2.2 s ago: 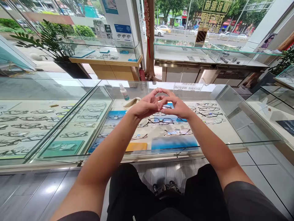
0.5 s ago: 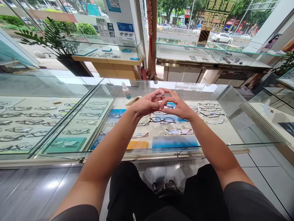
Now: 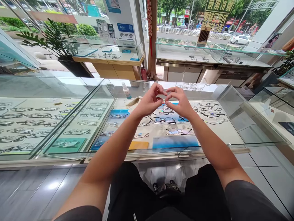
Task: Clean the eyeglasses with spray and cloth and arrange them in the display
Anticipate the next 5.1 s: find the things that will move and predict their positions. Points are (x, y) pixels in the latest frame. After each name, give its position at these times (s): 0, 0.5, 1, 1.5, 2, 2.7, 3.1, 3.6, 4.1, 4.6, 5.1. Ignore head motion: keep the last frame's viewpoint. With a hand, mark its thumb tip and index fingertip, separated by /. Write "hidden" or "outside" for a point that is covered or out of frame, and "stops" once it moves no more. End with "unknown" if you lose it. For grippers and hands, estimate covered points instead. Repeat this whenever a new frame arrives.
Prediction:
black-framed eyeglasses: (163, 120) (163, 120) (163, 120) (163, 120) (163, 120) (162, 119) (164, 117) (174, 96) (169, 97) (164, 108) (169, 99)
left hand: (164, 104)/(162, 94) (163, 106)/(164, 99) (164, 108)/(168, 107) (162, 110)/(167, 106) (164, 107)/(161, 99) (164, 107)/(156, 94) (160, 104)/(152, 91) (163, 100)/(151, 91) (168, 96)/(163, 102) (167, 101)/(159, 106) (167, 100)/(162, 99)
right hand: (165, 103)/(166, 104) (165, 103)/(167, 105) (166, 109)/(169, 108) (166, 109)/(168, 107) (166, 105)/(170, 109) (163, 121)/(164, 122) (167, 119)/(169, 120) (174, 96)/(176, 98) (169, 94)/(169, 97) (167, 103)/(164, 103) (165, 101)/(171, 102)

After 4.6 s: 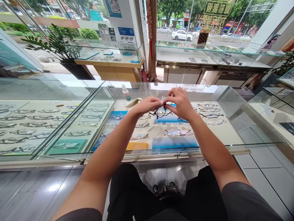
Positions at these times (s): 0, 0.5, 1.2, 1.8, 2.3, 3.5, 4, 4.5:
black-framed eyeglasses: (162, 109) (166, 101) (171, 102) (175, 93) (175, 91) (175, 92) stops
left hand: (166, 102)/(158, 107) (165, 101)/(161, 100) (156, 94)/(156, 92) (156, 90)/(146, 85) (165, 95)/(161, 100) (170, 109)/(160, 112) stops
right hand: (165, 104)/(163, 105) (164, 103)/(169, 103) (169, 104)/(175, 104) (173, 94)/(178, 96) (173, 92)/(178, 95) (175, 90)/(175, 95) stops

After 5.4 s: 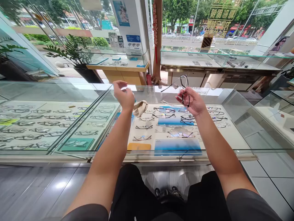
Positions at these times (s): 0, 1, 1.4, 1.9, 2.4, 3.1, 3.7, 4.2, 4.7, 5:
black-framed eyeglasses: (184, 90) (185, 90) (184, 90) (183, 90) (183, 91) (184, 90) (173, 95) (167, 100) (173, 95) (174, 94)
small spray bottle: (132, 95) (132, 95) (132, 95) (132, 95) (132, 95) (131, 95) (154, 99) (158, 102) (160, 102) (157, 101)
left hand: (129, 90)/(126, 84) (123, 91)/(122, 88) (124, 91)/(123, 88) (125, 91)/(124, 87) (124, 91)/(124, 88) (136, 96)/(131, 93) (146, 83)/(156, 102) (160, 91)/(161, 104) (163, 94)/(161, 107) (159, 91)/(160, 103)
right hand: (186, 87)/(185, 91) (187, 85)/(186, 91) (186, 85)/(186, 91) (186, 85)/(185, 92) (185, 86)/(184, 92) (186, 86)/(186, 91) (174, 95)/(177, 97) (166, 99)/(170, 102) (173, 94)/(176, 97) (175, 93)/(178, 96)

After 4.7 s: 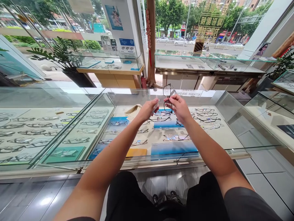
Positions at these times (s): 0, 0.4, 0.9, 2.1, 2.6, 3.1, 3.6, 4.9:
black-framed eyeglasses: (168, 98) (169, 97) (173, 94) (176, 93) (175, 93) (174, 93) (171, 96) (163, 106)
small spray bottle: (155, 106) (152, 105) (111, 95) hidden hidden hidden hidden (118, 100)
beige cleaning cloth: (134, 110) (134, 110) (134, 110) (134, 110) (134, 110) (136, 111) (147, 102) (158, 101)
left hand: (159, 98)/(157, 111) (154, 95)/(155, 107) (119, 96)/(117, 93) (120, 92)/(114, 83) (129, 95)/(129, 89) (137, 106)/(139, 106) (142, 95)/(143, 95) (161, 100)/(160, 99)
right hand: (168, 97)/(171, 100) (170, 96)/(173, 99) (174, 93)/(176, 96) (177, 92)/(179, 95) (177, 92)/(179, 95) (176, 93)/(178, 95) (172, 95)/(175, 98) (162, 106)/(164, 106)

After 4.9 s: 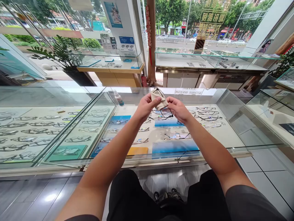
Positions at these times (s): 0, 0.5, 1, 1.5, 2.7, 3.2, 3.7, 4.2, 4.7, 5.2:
black-framed eyeglasses: (164, 104) (162, 104) (160, 109) (163, 104) (160, 107) (159, 109) (172, 93) (166, 98) stops
beige cleaning cloth: (159, 99) (161, 98) (162, 100) (162, 97) (160, 99) (161, 100) (158, 99) (164, 110) (164, 109) (164, 106)
left hand: (161, 98)/(160, 97) (164, 100)/(162, 96) (156, 92)/(159, 100) (161, 102)/(161, 96) (155, 93)/(154, 101) (157, 93)/(156, 101) (152, 89)/(159, 94) (166, 100)/(166, 108) (170, 104)/(167, 105) (169, 104)/(167, 101)
right hand: (163, 104)/(165, 105) (162, 106)/(161, 103) (158, 108)/(157, 109) (163, 103)/(162, 105) (161, 105)/(159, 108) (158, 107)/(156, 110) (174, 92)/(172, 95) (167, 97)/(166, 100) (167, 97)/(165, 100) (167, 97)/(164, 98)

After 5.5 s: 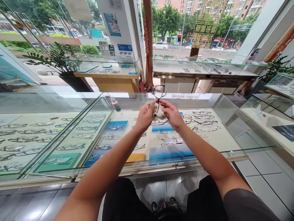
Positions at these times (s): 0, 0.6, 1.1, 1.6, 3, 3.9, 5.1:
black-framed eyeglasses: (158, 100) (161, 101) (164, 101) (163, 103) (177, 98) (181, 95) (177, 96)
beige cleaning cloth: (158, 111) (158, 116) (164, 113) (159, 120) (168, 110) (164, 112) (133, 108)
left hand: (155, 101)/(157, 109) (160, 104)/(159, 109) (166, 110)/(164, 111) (163, 107)/(161, 110) (172, 115)/(179, 107) (158, 102)/(162, 106) (133, 98)/(132, 98)
right hand: (161, 108)/(157, 101) (163, 104)/(159, 104) (165, 101)/(164, 102) (162, 104)/(159, 106) (172, 98)/(171, 102) (182, 90)/(177, 94) (178, 94)/(176, 98)

